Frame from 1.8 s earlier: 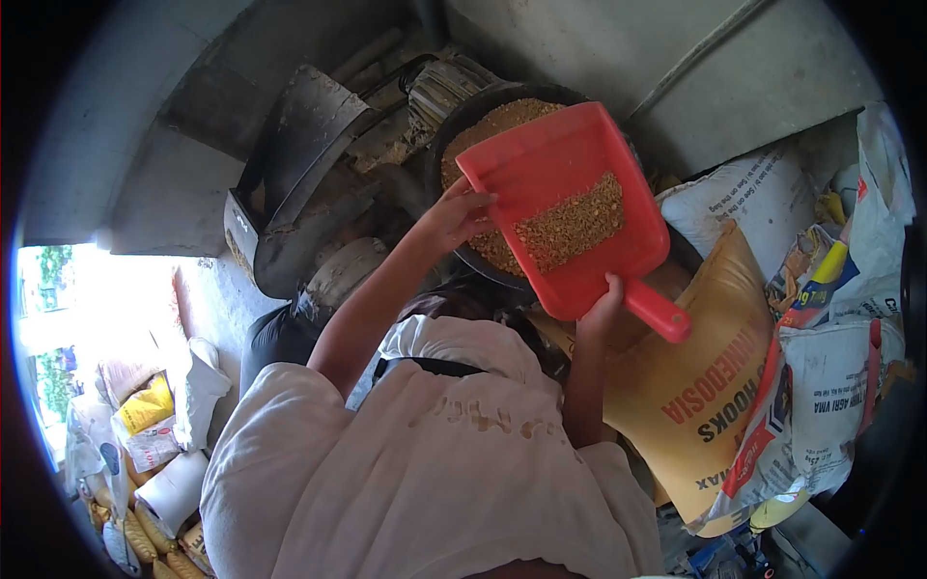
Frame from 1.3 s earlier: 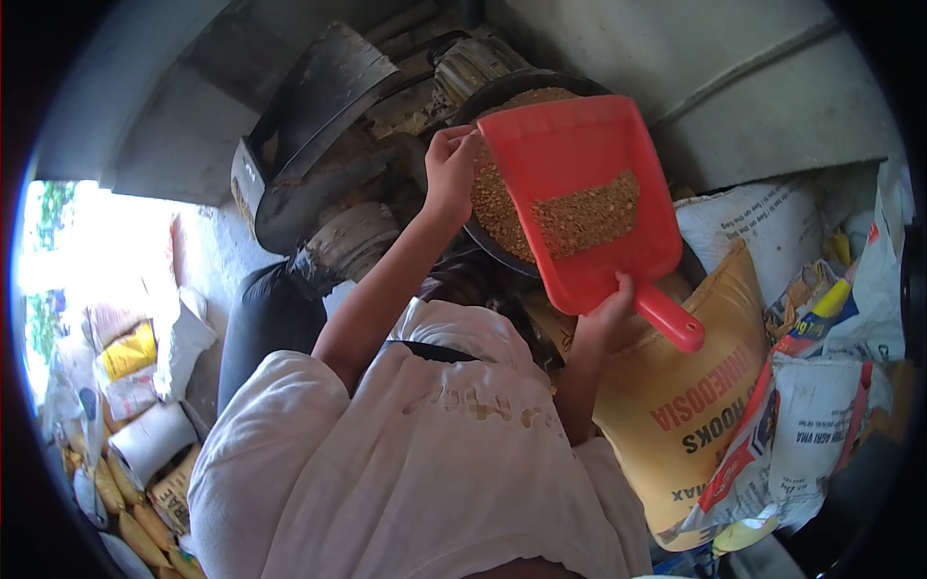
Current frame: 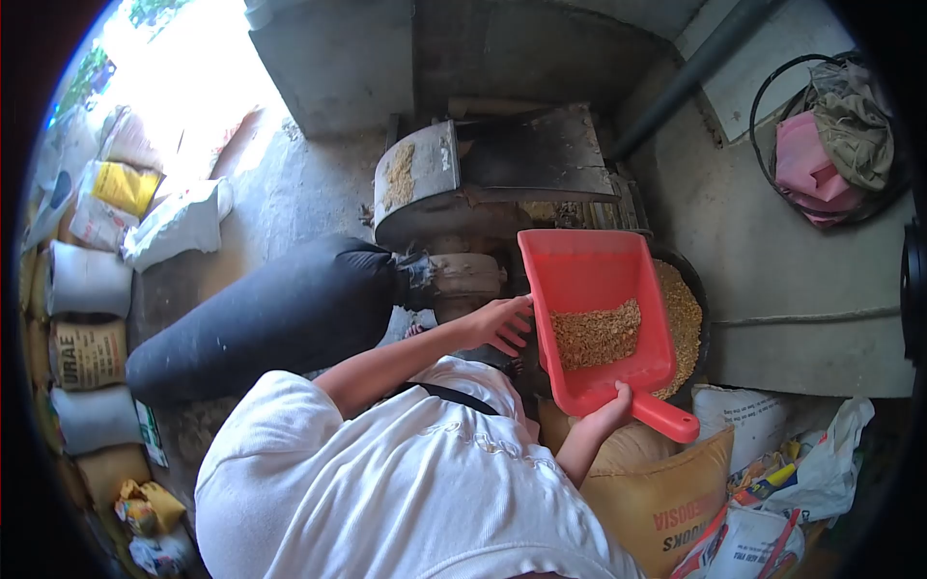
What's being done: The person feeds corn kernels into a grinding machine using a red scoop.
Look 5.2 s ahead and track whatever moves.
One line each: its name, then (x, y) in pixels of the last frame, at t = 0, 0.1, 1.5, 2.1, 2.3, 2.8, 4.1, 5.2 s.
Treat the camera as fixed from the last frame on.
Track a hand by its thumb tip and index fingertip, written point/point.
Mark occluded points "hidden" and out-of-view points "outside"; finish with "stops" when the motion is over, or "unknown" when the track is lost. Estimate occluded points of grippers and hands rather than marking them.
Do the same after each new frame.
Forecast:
red plastic scoop: (598, 321) (596, 312) (595, 174) (581, 167) (580, 164) (573, 148) (570, 152) (566, 154)
left hand: (528, 296)/(531, 315) (527, 291)/(536, 311) (547, 191)/(549, 187) (537, 186)/(538, 182) (540, 181)/(540, 184) (412, 258)/(413, 275) (528, 187)/(531, 192) (526, 185)/(529, 194)
right hand: (622, 380)/(631, 374) (615, 373)/(627, 370) (609, 186)/(626, 183) (591, 182)/(606, 179) (591, 177)/(608, 173) (592, 164)/(610, 159) (583, 159)/(600, 153) (575, 151)/(592, 152)

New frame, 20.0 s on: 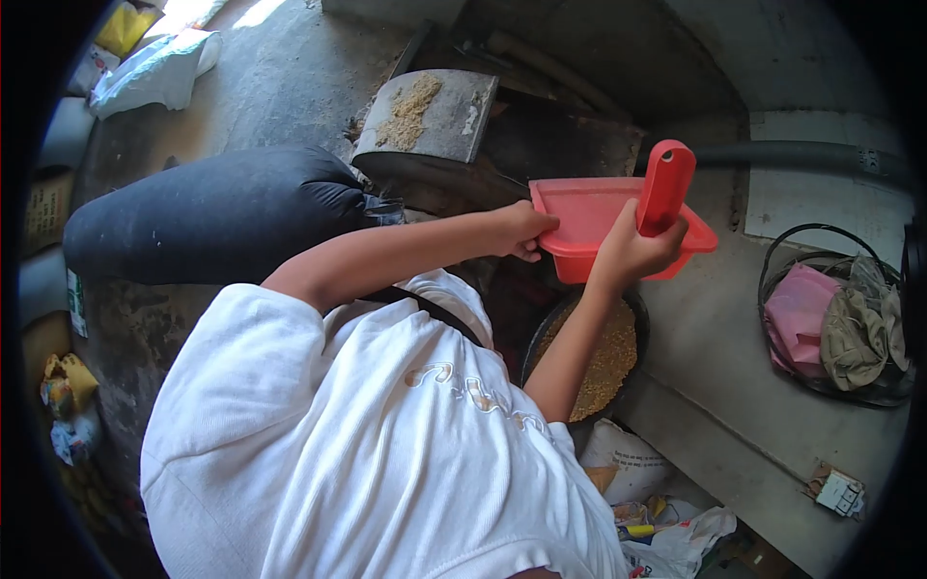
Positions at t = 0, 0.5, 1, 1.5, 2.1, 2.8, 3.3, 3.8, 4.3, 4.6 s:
red plastic scoop: (617, 226) (616, 229) (631, 325) (589, 403) (556, 440) (580, 440) (592, 425) (595, 415) (595, 403) (593, 399)
left hand: (559, 220)/(554, 238) (552, 229)/(550, 242) (579, 308)/(574, 311) (530, 316)/(524, 313) (452, 323)/(451, 321) (506, 350)/(502, 346) (550, 361)/(543, 358) (563, 368)/(554, 366) (593, 342)/(588, 335) (615, 333)/(618, 324)
right hand: (638, 203)/(654, 211) (634, 220)/(656, 226) (657, 361)/(670, 367) (604, 431)/(616, 437) (567, 472)/(571, 478) (586, 461)/(592, 466) (588, 438)/(594, 444) (585, 420)/(594, 430) (586, 410)/(594, 419) (582, 411)/(593, 417)

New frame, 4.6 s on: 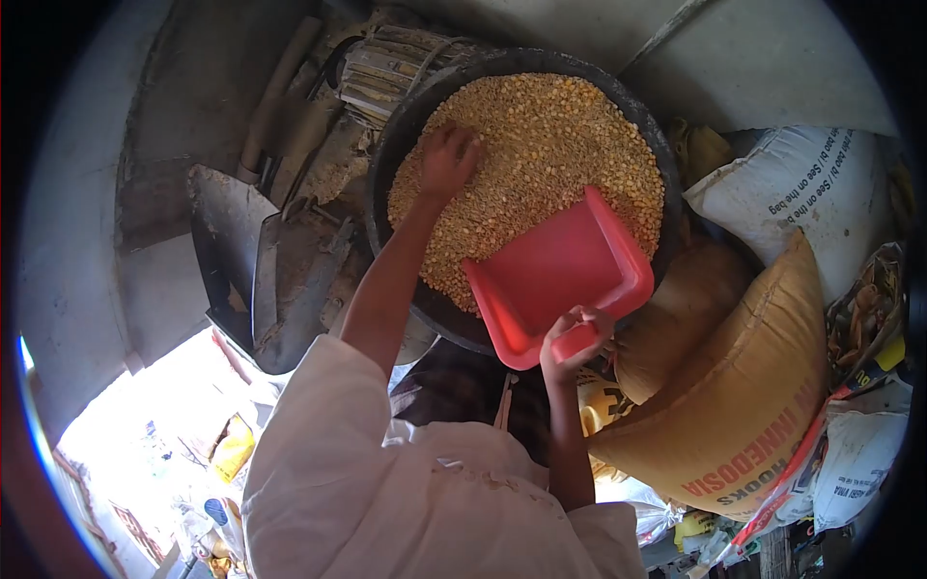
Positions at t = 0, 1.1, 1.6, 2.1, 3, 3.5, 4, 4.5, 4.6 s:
red plastic scoop: (558, 278) (562, 293) (558, 302) (502, 301) (502, 329) (389, 443) (319, 513) (285, 517) (284, 519)
left hand: (478, 150)/(468, 136) (455, 204)/(449, 199) (476, 302)/(478, 289) (433, 331)/(417, 308) (433, 352)/(415, 329) (362, 429)/(354, 395) (315, 490)/(305, 455) (280, 480)/(275, 448) (283, 478)/(276, 446)
right hand: (569, 311)/(584, 308) (581, 319)/(597, 321) (604, 366)/(614, 375) (593, 386)/(606, 381) (605, 430)/(619, 428) (482, 522)/(497, 525) outside outside outside

